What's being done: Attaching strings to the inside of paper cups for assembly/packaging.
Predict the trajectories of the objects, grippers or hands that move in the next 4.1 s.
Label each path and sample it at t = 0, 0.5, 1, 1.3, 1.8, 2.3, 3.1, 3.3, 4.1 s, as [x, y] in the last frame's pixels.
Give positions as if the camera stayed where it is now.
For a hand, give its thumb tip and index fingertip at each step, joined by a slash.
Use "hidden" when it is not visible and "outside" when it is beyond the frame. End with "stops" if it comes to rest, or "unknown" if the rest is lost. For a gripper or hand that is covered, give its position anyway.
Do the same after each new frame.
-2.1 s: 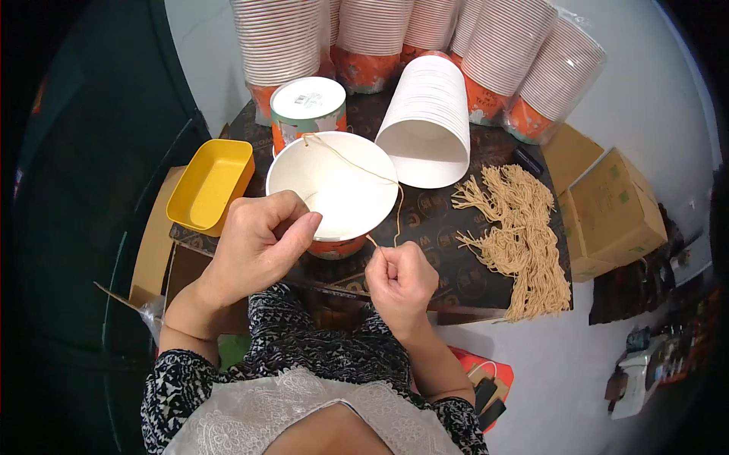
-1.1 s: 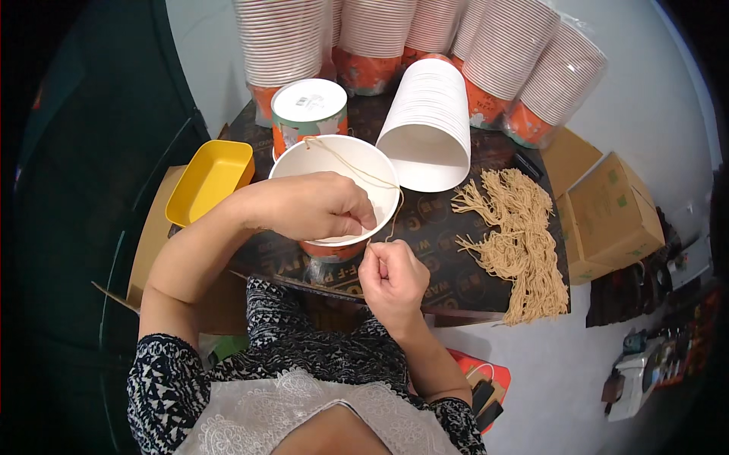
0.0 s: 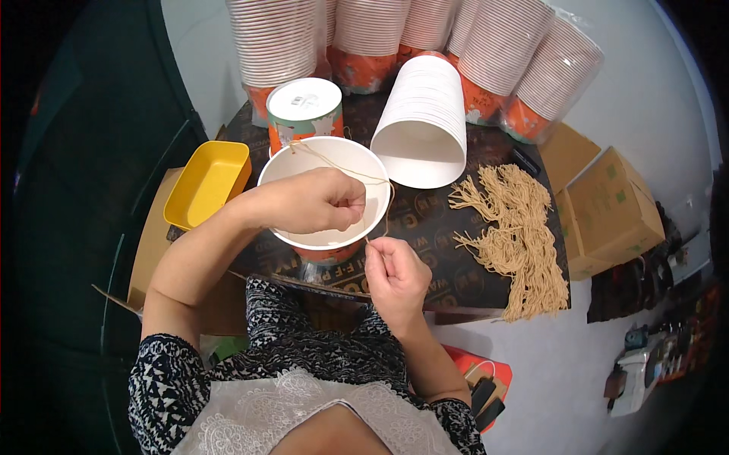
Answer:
tan twine string: [387, 182] [387, 181] [387, 181] [387, 181] [382, 192] [395, 177] [364, 190] [366, 194] [373, 183]
left hand: [348, 222]/[345, 223] [350, 222]/[344, 226] [352, 237]/[357, 234] [355, 237]/[353, 235] [342, 196]/[340, 208] [362, 210]/[363, 213] [370, 218]/[368, 216] [373, 220]/[370, 219] [370, 227]/[367, 218]
right hand: [369, 250]/[373, 246] [364, 251]/[365, 250] [363, 245]/[361, 249] [364, 242]/[363, 244] [380, 244]/[385, 232] [407, 219]/[408, 190] [388, 223]/[385, 198] [381, 222]/[383, 211] [382, 218]/[383, 210]

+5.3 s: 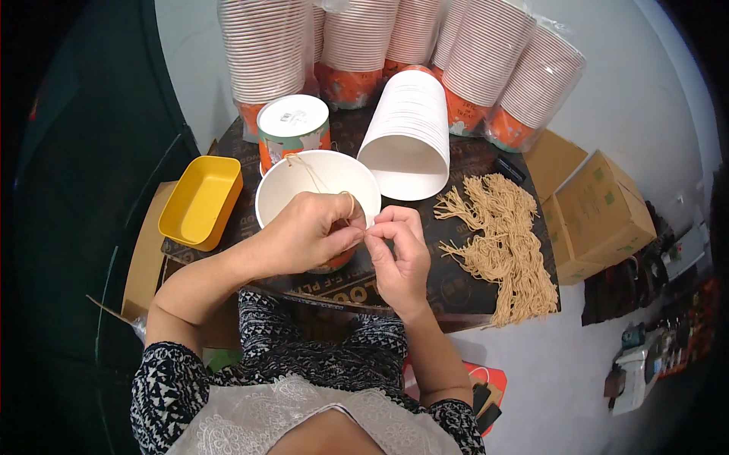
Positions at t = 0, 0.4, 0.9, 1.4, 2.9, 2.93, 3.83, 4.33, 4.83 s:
tan twine string: [350, 202] [347, 216] [351, 233] [358, 230] [346, 216] [347, 216] [358, 202] [367, 194] [352, 158]
left hand: [359, 234]/[354, 228] [348, 222]/[343, 225] [351, 216]/[345, 215] [350, 237]/[346, 227] [343, 252]/[339, 243] [343, 251]/[339, 242] [340, 263]/[340, 257] [311, 245]/[304, 242] [249, 177]/[242, 189]
right hand: [367, 239]/[372, 233] [365, 266]/[367, 261] [358, 252]/[360, 246] [362, 247]/[364, 245] [348, 255]/[353, 250] [349, 256]/[353, 251] [374, 233]/[375, 242] [389, 226]/[385, 238] [384, 264]/[382, 251]

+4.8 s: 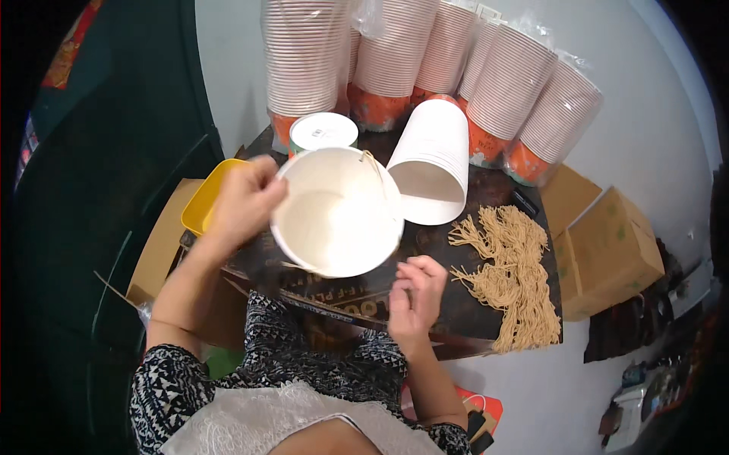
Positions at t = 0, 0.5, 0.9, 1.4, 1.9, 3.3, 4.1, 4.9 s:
orange Halloween paper cup: [337, 213] [224, 110] [238, 87] [295, 122] [332, 147] [326, 169] [311, 156] [311, 156]
orange Halloween paper cup: [323, 133] [313, 157] [310, 172] [311, 223] [338, 244] hidden hidden hidden
yellow plastic tray: [210, 196] [210, 196] [210, 196] [210, 196] [210, 196] [220, 209] [224, 216] [232, 219]
left hand: [279, 182]/[271, 193] [219, 91]/[217, 89] [273, 96]/[270, 94] [341, 177]/[337, 162] [354, 210]/[348, 194] [265, 236]/[262, 235] [300, 214]/[291, 205] [385, 187]/[381, 189]
right hand: [397, 280]/[397, 267] [343, 176]/[340, 150] [330, 175]/[337, 169] [346, 216]/[341, 195] [364, 251]/[368, 229] [329, 211]/[364, 200] [368, 206]/[377, 211] [460, 209]/[465, 214]

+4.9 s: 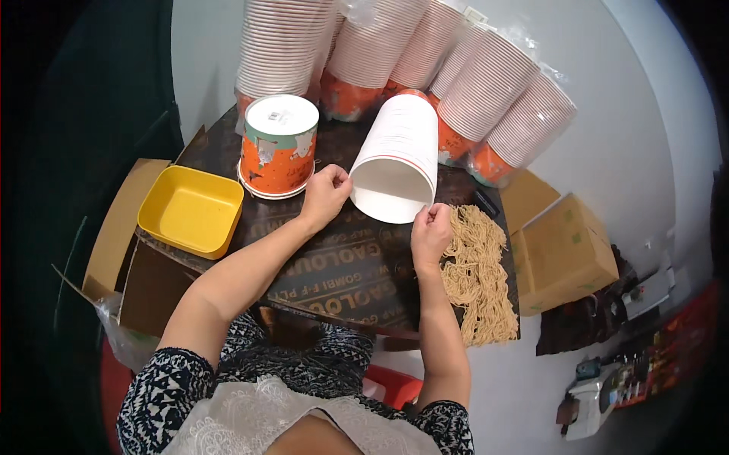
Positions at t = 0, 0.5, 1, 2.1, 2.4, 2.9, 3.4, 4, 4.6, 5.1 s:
orange Halloween paper cup: [392, 187] [398, 216] [376, 232] [343, 238] [343, 244] [349, 237] [360, 231] [356, 224] [352, 222] [332, 235]
left hand: [349, 181]/[344, 183] [352, 212]/[347, 189] [339, 276]/[341, 175] [325, 291]/[340, 234] [328, 303]/[354, 260] [327, 312]/[346, 276] [343, 280]/[343, 269] [335, 275]/[332, 266] [260, 238]/[260, 231] [185, 209]/[195, 171]
right hand: [423, 208]/[428, 213] [441, 238]/[430, 244] [429, 255]/[405, 266] [380, 255]/[374, 267] [378, 251]/[375, 258] [393, 265]/[384, 263] [356, 279]/[360, 278] [339, 280]/[346, 279] [344, 282]/[351, 284] [354, 298]/[351, 286]

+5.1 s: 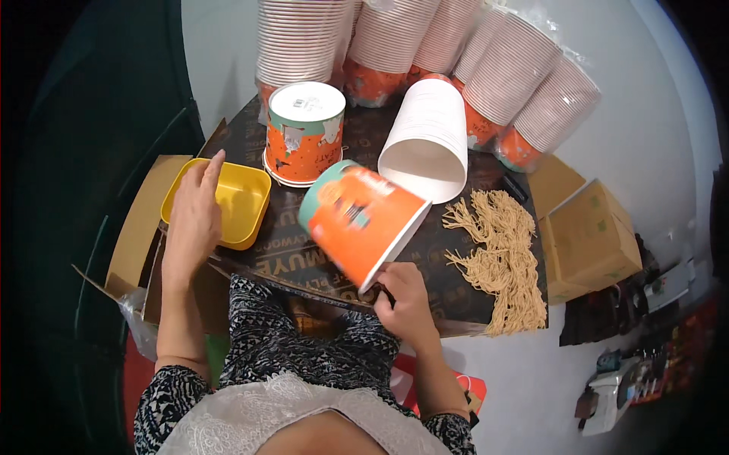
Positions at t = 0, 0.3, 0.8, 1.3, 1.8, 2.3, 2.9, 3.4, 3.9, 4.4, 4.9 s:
orange Halloween paper cup: [363, 222] [368, 264] [404, 222] [366, 220] [364, 214] [370, 204] [369, 203] [358, 210] [381, 208] [369, 206] [371, 209]
left hand: [211, 200]/[220, 162] [324, 262]/[340, 208] [360, 268]/[367, 223] [366, 253]/[378, 220] [368, 241]/[373, 223] [363, 251]/[363, 242] [352, 257]/[357, 247] [359, 268]/[359, 260] [216, 194]/[215, 190] [215, 188]/[211, 188] [217, 173]/[213, 169]
right hand: [386, 285]/[383, 274] [393, 284]/[383, 271] [387, 262]/[389, 248] [411, 254]/[393, 246] [391, 256]/[391, 240] [367, 255]/[373, 249] [357, 262]/[364, 256] [364, 268]/[368, 261] [383, 264]/[379, 253] [380, 261]/[391, 239] [470, 257]/[468, 248]

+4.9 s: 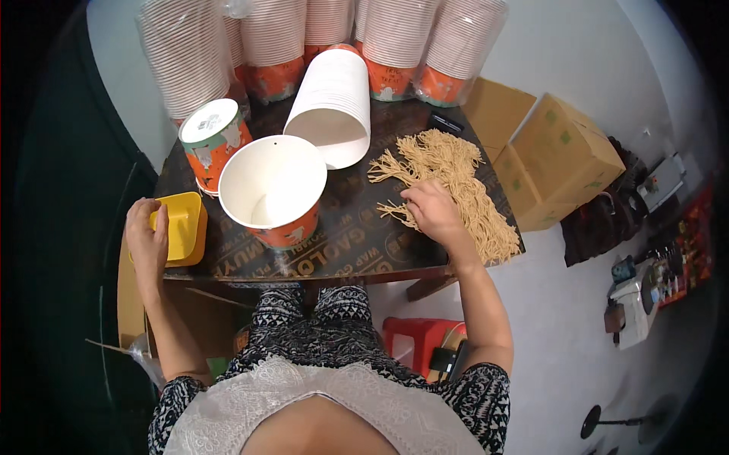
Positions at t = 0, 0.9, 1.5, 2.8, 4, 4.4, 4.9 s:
tan twine string: hidden hidden hidden hidden [309, 249] [344, 237] [349, 238]
left hand: [160, 208]/[157, 206] [164, 229]/[166, 224] [174, 237]/[177, 233] [190, 232]/[195, 228] [300, 260]/[298, 247] [278, 265]/[270, 265] [262, 233]/[260, 225]
right hand: [410, 202]/[406, 195] [401, 205]/[402, 205] [396, 208]/[398, 208] [398, 202]/[400, 203] [325, 247]/[323, 250] [297, 269]/[295, 261] [323, 253]/[319, 251]

